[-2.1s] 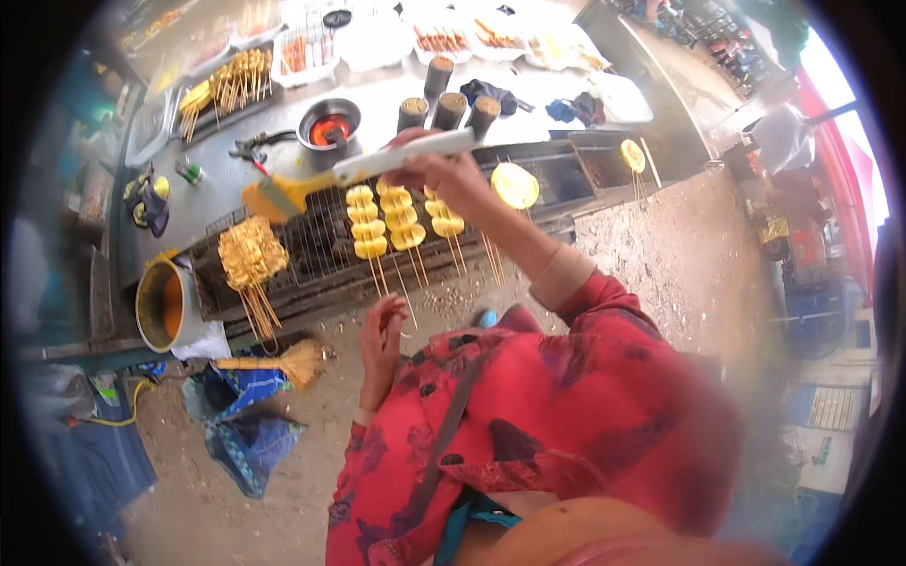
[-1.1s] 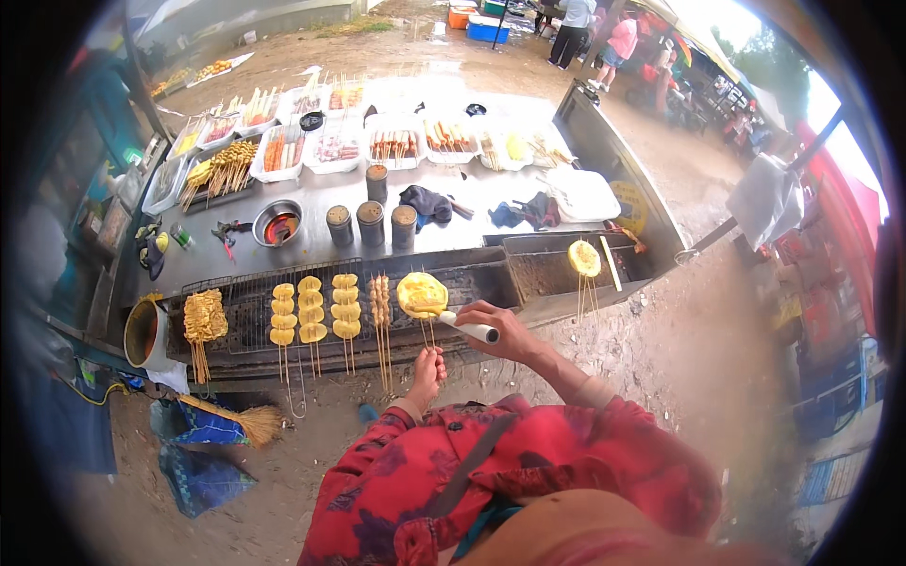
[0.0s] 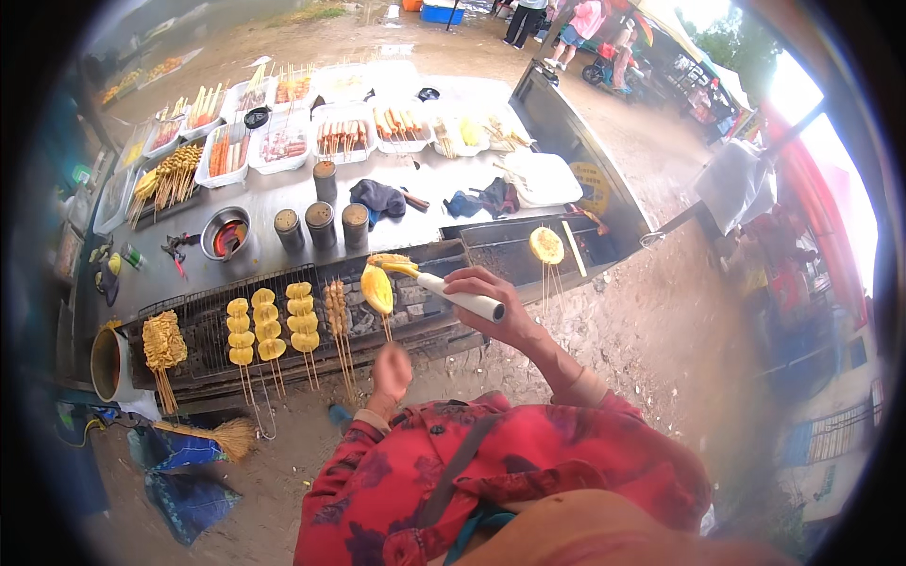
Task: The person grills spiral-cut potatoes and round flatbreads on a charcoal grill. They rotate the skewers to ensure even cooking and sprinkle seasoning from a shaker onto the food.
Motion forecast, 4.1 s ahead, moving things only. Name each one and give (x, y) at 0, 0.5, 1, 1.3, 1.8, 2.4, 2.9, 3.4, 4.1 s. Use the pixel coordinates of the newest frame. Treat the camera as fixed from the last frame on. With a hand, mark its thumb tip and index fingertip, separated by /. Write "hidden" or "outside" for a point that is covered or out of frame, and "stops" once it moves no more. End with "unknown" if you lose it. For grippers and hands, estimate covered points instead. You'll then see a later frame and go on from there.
white-handled basting brush: (436, 286) (409, 323) (405, 313) (402, 322) (410, 317) (150, 355) (113, 360) (109, 370) (109, 370)
left hand: (390, 344)/(394, 357) (382, 345)/(392, 358) (376, 346)/(392, 356) (378, 342)/(396, 354) (380, 348)/(404, 347) (275, 472)/(284, 468) (266, 525)/(272, 520) (243, 484)/(250, 482) (343, 420)/(345, 413)
right hand: (459, 311)/(450, 291) (432, 348)/(415, 330) (409, 334)/(400, 313) (409, 341)/(394, 323) (423, 340)/(410, 319) (176, 358)/(159, 347) (115, 363)/(109, 357) (290, 333)/(290, 322) (410, 351)/(400, 344)

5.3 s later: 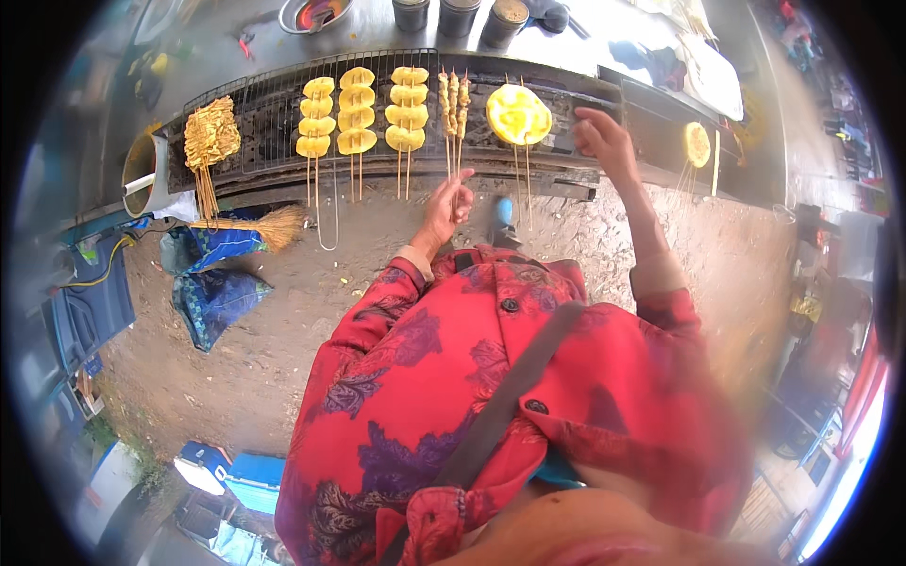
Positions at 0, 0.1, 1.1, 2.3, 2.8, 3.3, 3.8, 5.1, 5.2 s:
metal seasoning shaker: (504, 23) (504, 23) hidden (495, 55) (473, 38) (486, 56) (482, 47) (464, 36) (472, 41)
left hand: (457, 175)/(471, 170) (455, 177)/(467, 171) (460, 192)/(464, 191) (462, 188)/(445, 172) (463, 183)/(473, 176) (469, 185)/(461, 176) (466, 181)/(478, 179) (457, 184)/(466, 180) (458, 185)/(465, 180)
right hand: (587, 133)/(581, 121) (577, 105)/(573, 91) outside (497, 51)/(492, 52) (479, 27)/(472, 31) (485, 55)/(483, 53) (485, 39)/(485, 41) (467, 33)/(468, 34) (468, 37)/(473, 36)

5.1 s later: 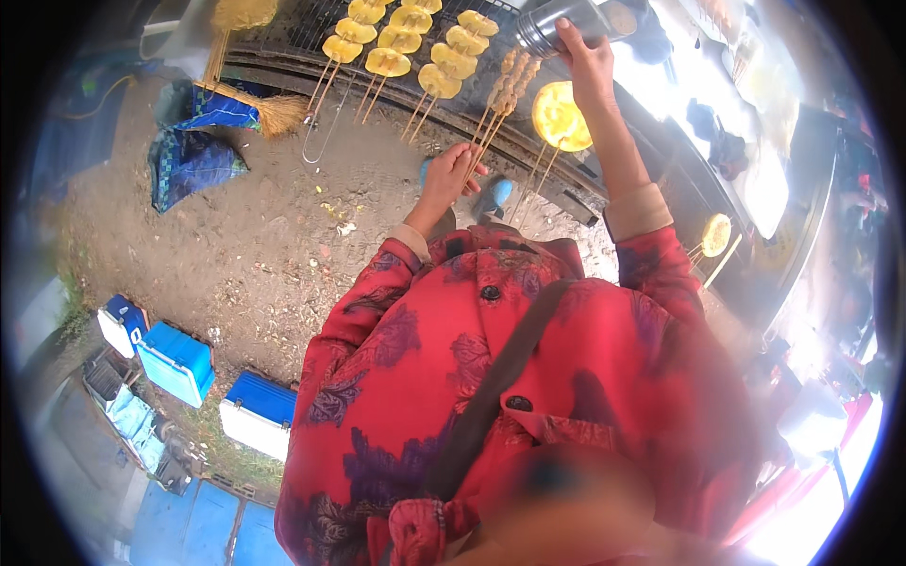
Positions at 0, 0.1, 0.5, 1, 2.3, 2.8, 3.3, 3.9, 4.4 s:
metal seasoning shaker: (561, 24) (565, 33) (553, 28) (564, 26) (603, 45) (651, 72) stops
metal seasoning shaker: hidden hidden hidden hidden hidden outside (544, 3) outside (558, 34)
right hand: (566, 22)/(566, 24) (565, 27)/(569, 28) (555, 31)/(564, 24) (592, 37)/(576, 25) (619, 49)/(606, 42) (643, 84)/(655, 66) outside (639, 11)/outside (570, 34)/(563, 29)

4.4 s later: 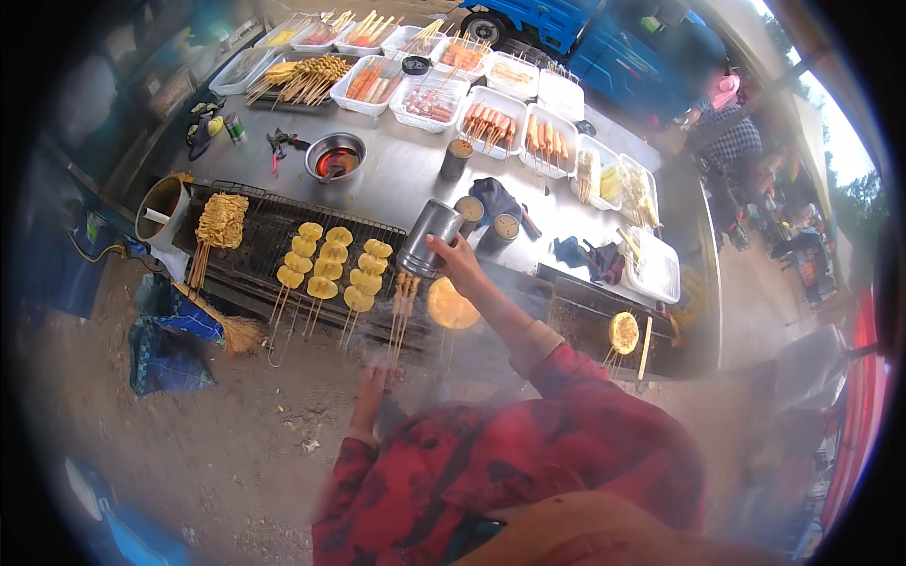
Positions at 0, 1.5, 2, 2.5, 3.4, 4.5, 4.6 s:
metal seasoning shaker: (429, 238) (440, 233) (439, 244) (449, 236) (445, 251) (440, 242) (445, 240)
left hand: (384, 364)/(389, 357) (398, 353)/(408, 350) (397, 353)/(406, 349) (396, 350)/(392, 342) (404, 355)/(405, 352) (400, 354)/(398, 348) (400, 355)/(394, 347)
right hand: (432, 236)/(432, 232) (452, 227)/(442, 235) (440, 243)/(437, 246) (457, 223)/(446, 226) (445, 250)/(444, 249) (447, 241)/(444, 241) (450, 240)/(445, 241)

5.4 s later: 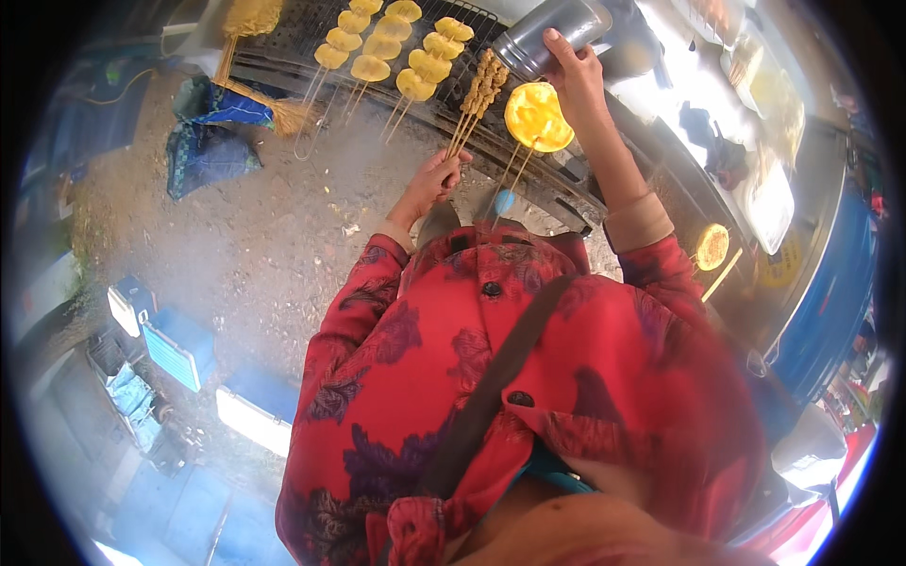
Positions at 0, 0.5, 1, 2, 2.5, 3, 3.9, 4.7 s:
bunch of meat skewers: (484, 83) (488, 84) (486, 86) (606, 103) (687, 227) stops
metal seasoning shaker: (551, 33) (563, 5) outside outside stops
left hand: (457, 161)/(467, 163) (458, 165)/(453, 149) (452, 161)/(470, 155) (537, 194)/(546, 193) (492, 179)/(501, 186) (494, 164)/(498, 191) (397, 117)/(392, 115) (359, 106)/(351, 104)
right hand: (562, 27)/(553, 31) outside outside (546, 176)/(526, 173) (653, 257)/(645, 254) (637, 228)/(630, 235) (513, 229)/(517, 233) (497, 223)/(497, 226)

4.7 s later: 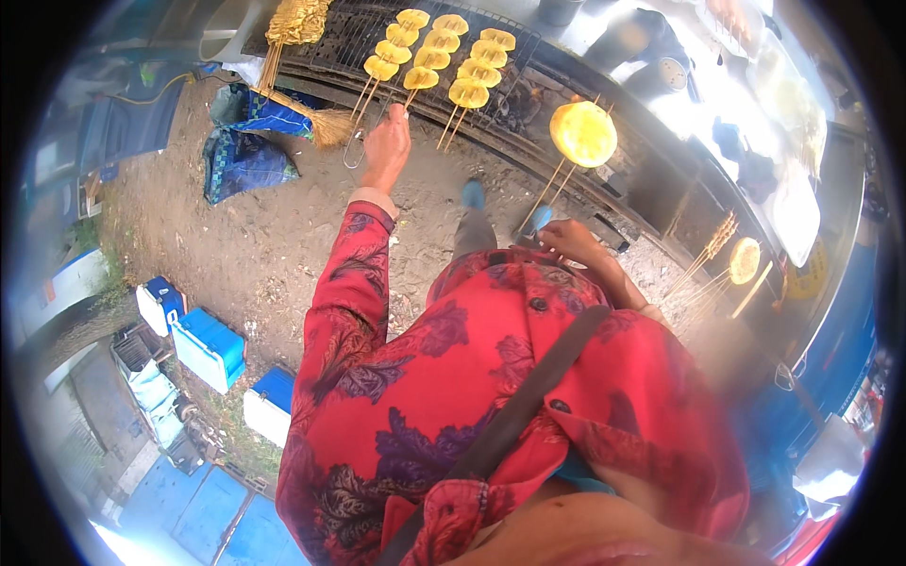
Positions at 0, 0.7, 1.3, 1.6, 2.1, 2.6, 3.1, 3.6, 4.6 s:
left hand: (407, 118)/(398, 115) (367, 110)/(352, 95) (363, 103)/(371, 107) (352, 110)/(349, 103) (532, 188)/(541, 191) (544, 191)/(544, 203) (544, 185)/(548, 197) (437, 153)/(424, 136) (352, 139)/(349, 122)
right hand: (542, 236)/(541, 239) (541, 235)/(542, 239) (539, 235)/(540, 238) (621, 189)/(618, 200) (660, 72)/(659, 59) (644, 68)/(648, 51) (647, 73)/(655, 51) (654, 140)/(651, 133) (553, 233)/(557, 241)

